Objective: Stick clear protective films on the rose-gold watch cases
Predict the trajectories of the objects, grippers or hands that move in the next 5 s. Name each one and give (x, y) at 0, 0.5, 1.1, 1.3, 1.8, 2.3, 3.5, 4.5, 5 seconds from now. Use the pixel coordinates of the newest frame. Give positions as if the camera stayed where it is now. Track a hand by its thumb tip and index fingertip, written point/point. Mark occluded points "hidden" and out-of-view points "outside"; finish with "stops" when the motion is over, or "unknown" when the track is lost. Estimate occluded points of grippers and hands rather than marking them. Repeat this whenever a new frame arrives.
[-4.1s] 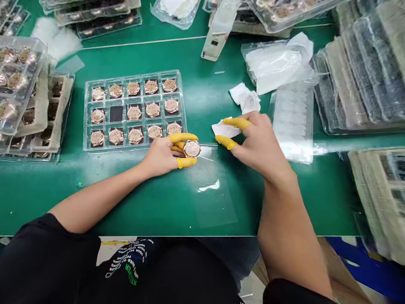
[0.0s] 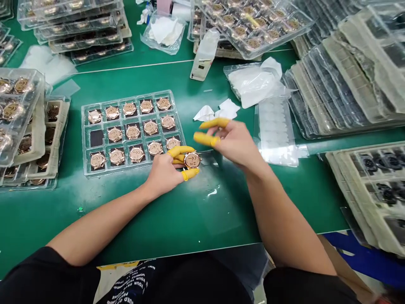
small white wiping cloth: (204, 114) (205, 156) (199, 162) (204, 164) (219, 134) stops
right hand: (191, 137)/(198, 129) (204, 153)/(201, 148) (197, 162)/(193, 163) (197, 160)/(195, 161) (210, 142)/(209, 131) (212, 160)/(205, 148) (194, 164)/(198, 160) (193, 162)/(195, 162) (232, 153)/(239, 150)

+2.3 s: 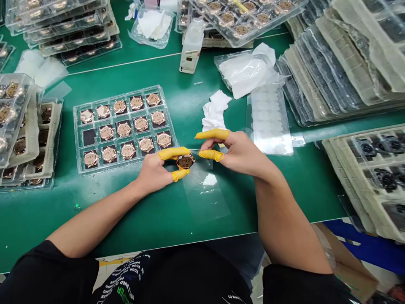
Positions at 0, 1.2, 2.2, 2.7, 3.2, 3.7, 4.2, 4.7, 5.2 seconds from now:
rose-gold watch case: (185, 161) (182, 156) (182, 157) (183, 156) (182, 156) (182, 157) (181, 160) (184, 157) (191, 144)
small yellow and white scraper card: (222, 139) (222, 139) (222, 139) (226, 136) (199, 157) (182, 149) (178, 155) (192, 138) (192, 138)
right hand: (200, 153)/(194, 142) (182, 158)/(187, 154) (182, 157)/(185, 156) (224, 146)/(231, 143) (211, 158)/(201, 160) (197, 148)/(188, 155) (188, 149)/(188, 165) (192, 153)/(189, 133) (196, 142)/(196, 135)

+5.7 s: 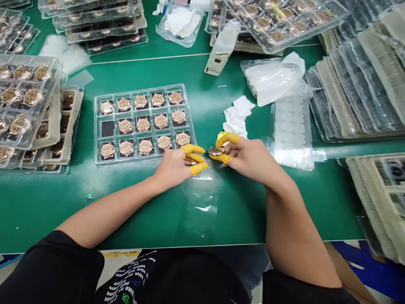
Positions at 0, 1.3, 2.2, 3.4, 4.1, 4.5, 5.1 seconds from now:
rose-gold watch case: (215, 152) (212, 127) (107, 129) stops
rose-gold watch case: (175, 98) (175, 98) (175, 100) (202, 155) (207, 162) (205, 162) (213, 163)
left hand: (203, 167)/(205, 154) (205, 168)/(207, 157) (206, 169)/(207, 159) (207, 170)/(204, 149) (210, 177)/(211, 153) (208, 176)/(211, 154) (208, 166)/(206, 149)
right hand: (219, 161)/(218, 153) (202, 134)/(210, 124) (176, 103)/(181, 100) (212, 145)/(214, 138) (214, 154)/(210, 146) (208, 161)/(205, 152) (215, 162)/(215, 157)

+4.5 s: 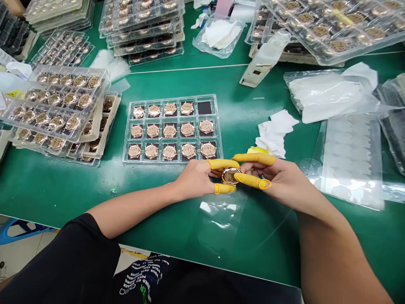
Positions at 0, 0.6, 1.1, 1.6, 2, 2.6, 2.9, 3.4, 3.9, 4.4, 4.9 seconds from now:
rose-gold watch case: (231, 176) (240, 178) (245, 175) (239, 176) (242, 182) (243, 195) stops
left hand: (233, 192)/(239, 168) (234, 181)/(234, 162) (225, 175)/(231, 158) (222, 174)/(231, 158) (219, 175)/(230, 154) (215, 177)/(229, 157) (215, 176)/(230, 156) (210, 177)/(230, 156) (211, 177)/(231, 156) (216, 176)/(233, 158) (216, 176)/(232, 159)
right hand: (236, 176)/(232, 165) (244, 178)/(243, 172) (249, 173)/(243, 160) (242, 179)/(238, 167) (233, 169)/(233, 148) (225, 170)/(229, 149) (227, 172)/(230, 151) (225, 170)/(227, 149) (226, 169)/(228, 150) (229, 168)/(233, 147) (232, 167)/(236, 146)

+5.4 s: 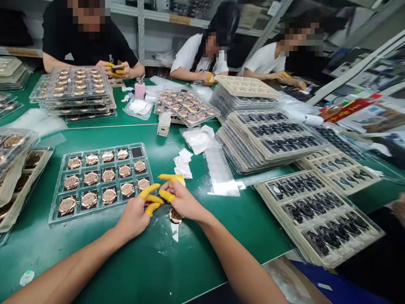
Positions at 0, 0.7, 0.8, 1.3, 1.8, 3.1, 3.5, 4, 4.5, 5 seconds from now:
left hand: (154, 206)/(162, 198) (156, 206)/(158, 189) (156, 205)/(157, 188) (157, 206)/(161, 188) (159, 207)/(163, 190) (165, 218)/(167, 223) (166, 218)/(166, 224) (164, 216)/(166, 223) (124, 185)/(124, 186) (73, 190)/(67, 186)
right hand: (160, 197)/(157, 184) (159, 195)/(157, 182) (159, 194)/(157, 182) (160, 199)/(162, 184) (161, 194)/(167, 177) (87, 180)/(76, 179) (80, 182)/(70, 176) (73, 179)/(68, 167) (175, 176)/(192, 163) (184, 179)/(193, 165)

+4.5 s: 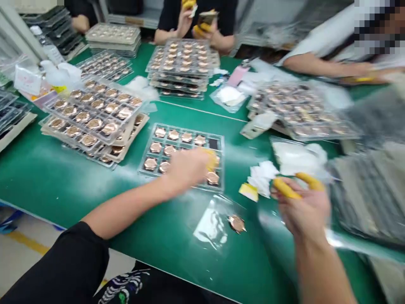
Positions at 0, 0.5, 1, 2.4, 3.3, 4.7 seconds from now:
rose-gold watch case: (156, 147) (152, 147) (189, 154) (228, 196) stops
left hand: (203, 168)/(198, 167) (153, 151)/(149, 146) (196, 160)/(193, 149) (231, 204)/(226, 192) stops
right hand: (268, 185)/(293, 181) (275, 194)/(289, 184) (278, 198)/(287, 186) (236, 199)/(256, 197) (230, 203)/(237, 199) (230, 198)/(243, 183)

